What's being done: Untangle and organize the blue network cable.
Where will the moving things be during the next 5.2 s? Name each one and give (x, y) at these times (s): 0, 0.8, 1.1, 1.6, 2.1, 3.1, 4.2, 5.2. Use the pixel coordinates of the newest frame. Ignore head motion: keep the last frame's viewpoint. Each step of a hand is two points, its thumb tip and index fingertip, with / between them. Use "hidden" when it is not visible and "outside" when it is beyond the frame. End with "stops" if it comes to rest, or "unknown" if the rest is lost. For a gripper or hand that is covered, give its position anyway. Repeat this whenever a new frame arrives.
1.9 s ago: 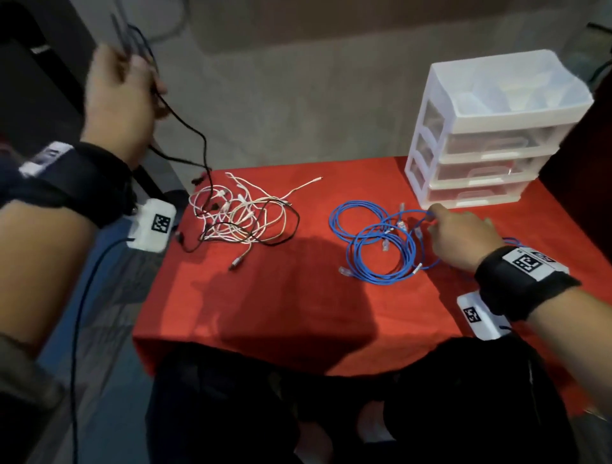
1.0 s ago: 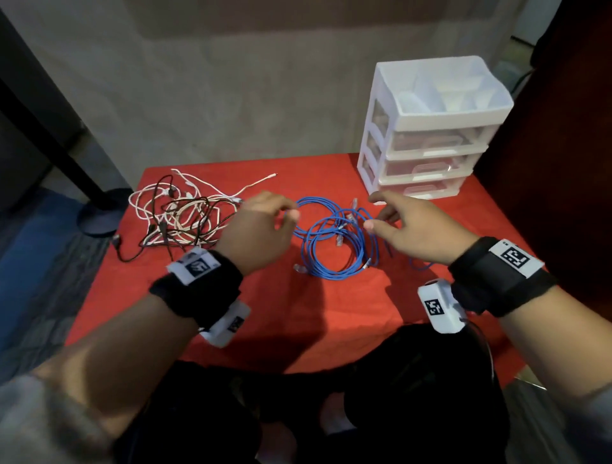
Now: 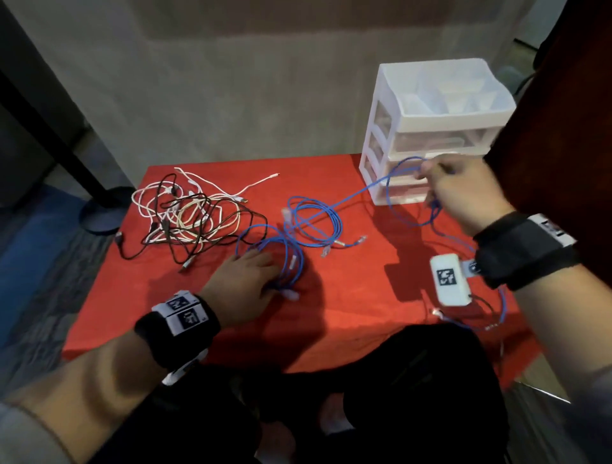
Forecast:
loose blue network cable: (421, 191) (448, 123) (456, 101) (421, 232) (435, 245) (426, 245) (399, 244) (444, 163)
left hand: (274, 296)/(273, 286) (267, 293)/(275, 265) (270, 294)/(273, 275) stops
right hand: (425, 164)/(417, 180) (490, 62)/(478, 85) (538, 26)/(521, 49) (455, 216)/(450, 227) (435, 217)/(458, 161) (436, 219)/(416, 212) (432, 248)/(449, 223) (453, 155)/(445, 130)

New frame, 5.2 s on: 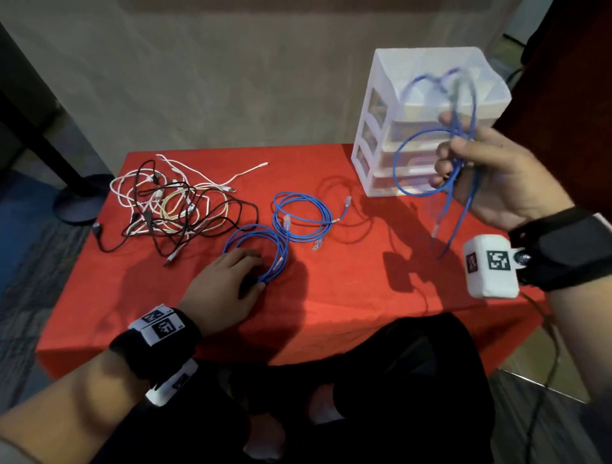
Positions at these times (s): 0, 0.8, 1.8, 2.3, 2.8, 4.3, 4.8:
loose blue network cable: (445, 153) (432, 218) (401, 220) stops
coiled blue network cable: (303, 217) (303, 217) (303, 217) (301, 216) (320, 194) (365, 220) (365, 220)
coiled blue network cable: (257, 253) (257, 253) (257, 253) (257, 253) (254, 257) (322, 251) (422, 170)
left hand: (261, 287)/(260, 268) (261, 287)/(260, 269) (261, 287)/(260, 269) (259, 289)/(252, 283) (257, 291)/(251, 284) (292, 234)/(303, 247) (309, 185)/(311, 194)
right hand: (452, 146)/(445, 119) (449, 209)/(465, 216) (421, 243)/(429, 207) (303, 254)/(301, 221) (349, 177)/(349, 182) (335, 234)/(340, 244) (432, 150)/(435, 155)

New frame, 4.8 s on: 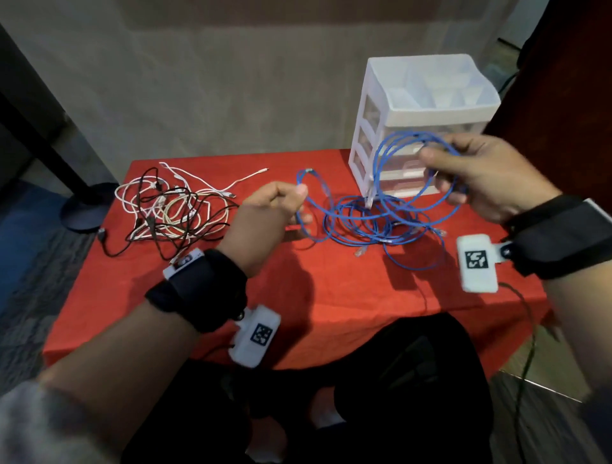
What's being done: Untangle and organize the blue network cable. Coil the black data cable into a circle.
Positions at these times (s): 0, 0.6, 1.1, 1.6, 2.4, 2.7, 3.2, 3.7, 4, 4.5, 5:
black data cable: (182, 216) (182, 216) (182, 216) (182, 216) (201, 206) (184, 203) (191, 170) (247, 225) (249, 169) (326, 169) (312, 165)
loose blue network cable: (406, 232) (406, 232) (330, 260) (232, 292) (233, 277) (248, 267) (207, 260) (233, 270) stops
coiled blue network cable: (356, 222) (356, 222) (305, 247) (194, 289) (190, 274) (213, 264) (175, 248) hidden hidden hidden hidden
coiled blue network cable: (413, 172) (376, 223) (317, 255) (228, 288) (223, 272) (235, 260) (181, 245) (175, 247) stops
tangle of white cables: (175, 207) (175, 207) (175, 207) (175, 207) (177, 201) (167, 201) (174, 190) (177, 217) (149, 222) stops
left hand: (304, 187)/(306, 196) (304, 234)/(299, 238) (289, 250)/(284, 249) (187, 250)/(175, 259) (206, 231)/(178, 212) (186, 233)/(174, 229) (198, 202)/(181, 199) (231, 262)/(206, 252) (242, 201)/(232, 163) (251, 207)/(242, 221) (235, 177)/(241, 192)
right hand: (422, 153)/(425, 157) (411, 215)/(423, 206) (336, 264)/(336, 236) (246, 287)/(249, 255) (271, 262)/(276, 261) (286, 252)/(290, 249) (236, 241)/(240, 246) (288, 216)/(290, 221) (269, 162)/(271, 164) (402, 121)/(408, 123) (387, 168)/(405, 155)

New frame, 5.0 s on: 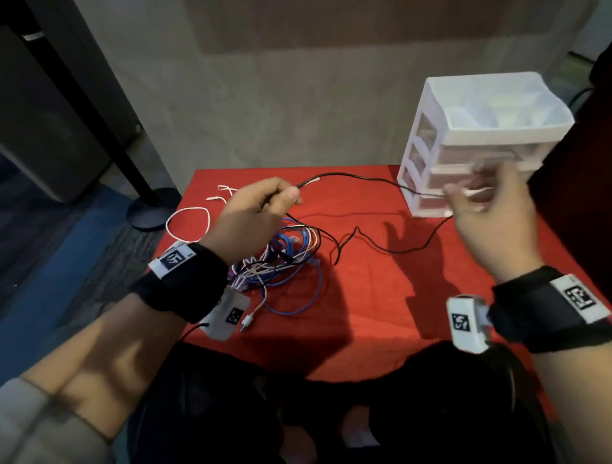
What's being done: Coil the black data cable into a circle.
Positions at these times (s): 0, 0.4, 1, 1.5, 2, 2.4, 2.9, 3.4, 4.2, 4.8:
black data cable: (368, 182) (361, 212) (360, 227) (330, 258) (357, 254) (358, 253) (359, 253) (349, 258) (343, 250) (328, 264)
left hand: (295, 190)/(300, 204) (319, 209)/(316, 229) (338, 226)/(352, 237) (317, 201)/(329, 219) (342, 237)/(358, 249) (342, 242)/(349, 251) (349, 225)/(340, 235) (337, 227)/(330, 227) (324, 220)/(331, 224) (317, 221)/(312, 242)
right hand: (445, 187)/(465, 175) (390, 190)/(380, 196) (390, 203)/(392, 209) (340, 278)/(346, 286) (366, 226)/(363, 232) (361, 220)/(353, 220) (357, 215)/(345, 212) (344, 217)/(338, 221) (354, 218)/(347, 220) (335, 283)/(339, 295)

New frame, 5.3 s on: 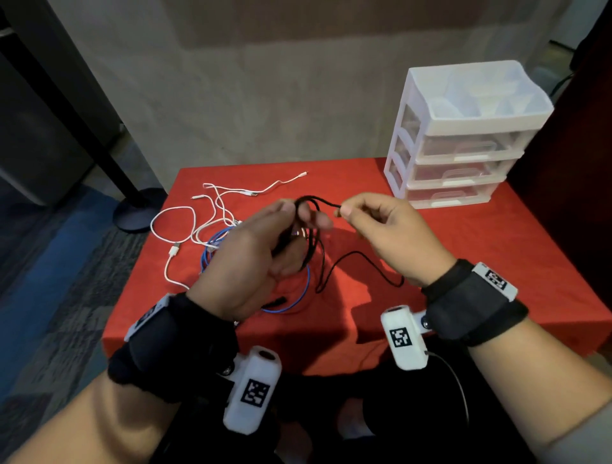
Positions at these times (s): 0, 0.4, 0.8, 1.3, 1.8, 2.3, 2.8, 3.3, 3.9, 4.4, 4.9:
black data cable: (316, 230) (309, 251) (344, 251) (286, 216) (331, 240) (277, 197) (310, 242) (318, 252) (328, 256) (331, 258) (283, 234)
left hand: (294, 209)/(310, 217) (298, 202)/(307, 211) (329, 235)/(324, 266) (268, 170)/(284, 185) (320, 222)/(335, 253) (271, 159)/(285, 152) (294, 217)/(296, 244) (293, 224)/(300, 239) (310, 233)/(317, 249) (314, 241)/(318, 260) (260, 208)/(272, 223)
right hand: (345, 210)/(340, 220) (317, 277)/(326, 287) (337, 236)/(365, 221) (314, 271)/(308, 279) (353, 210)/(353, 221) (311, 277)/(316, 287) (354, 224)/(350, 231) (341, 237)/(330, 244) (328, 248)/(322, 256) (333, 277)/(327, 266) (377, 266)/(378, 268)

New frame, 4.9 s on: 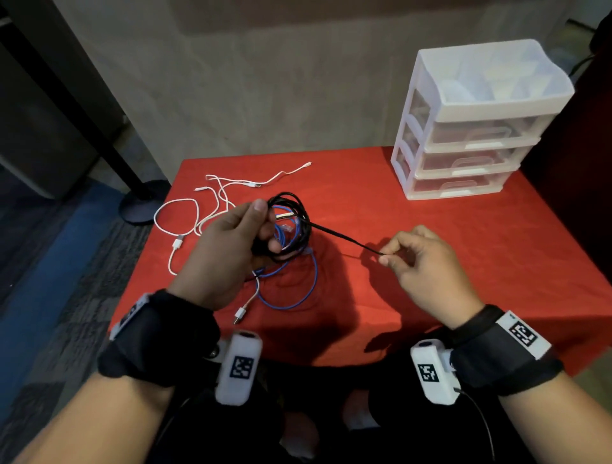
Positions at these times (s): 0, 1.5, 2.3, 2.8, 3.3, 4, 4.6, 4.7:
black data cable: (287, 227) (313, 230) (336, 267) (334, 257) (326, 268) (325, 262) (335, 277) (335, 280)
left hand: (262, 200)/(275, 216) (283, 208)/(300, 219) (321, 229)/(338, 257) (317, 225)/(319, 253) (312, 242)/(316, 252) (309, 229)/(317, 251) (328, 248)/(324, 275) (323, 254)/(321, 280)
right hand: (384, 259)/(385, 262) (351, 247)/(348, 220) (352, 225)/(350, 223) (335, 258)/(327, 244) (338, 267)/(326, 236) (334, 263)/(334, 225) (344, 239)/(342, 242) (338, 243)/(334, 249)

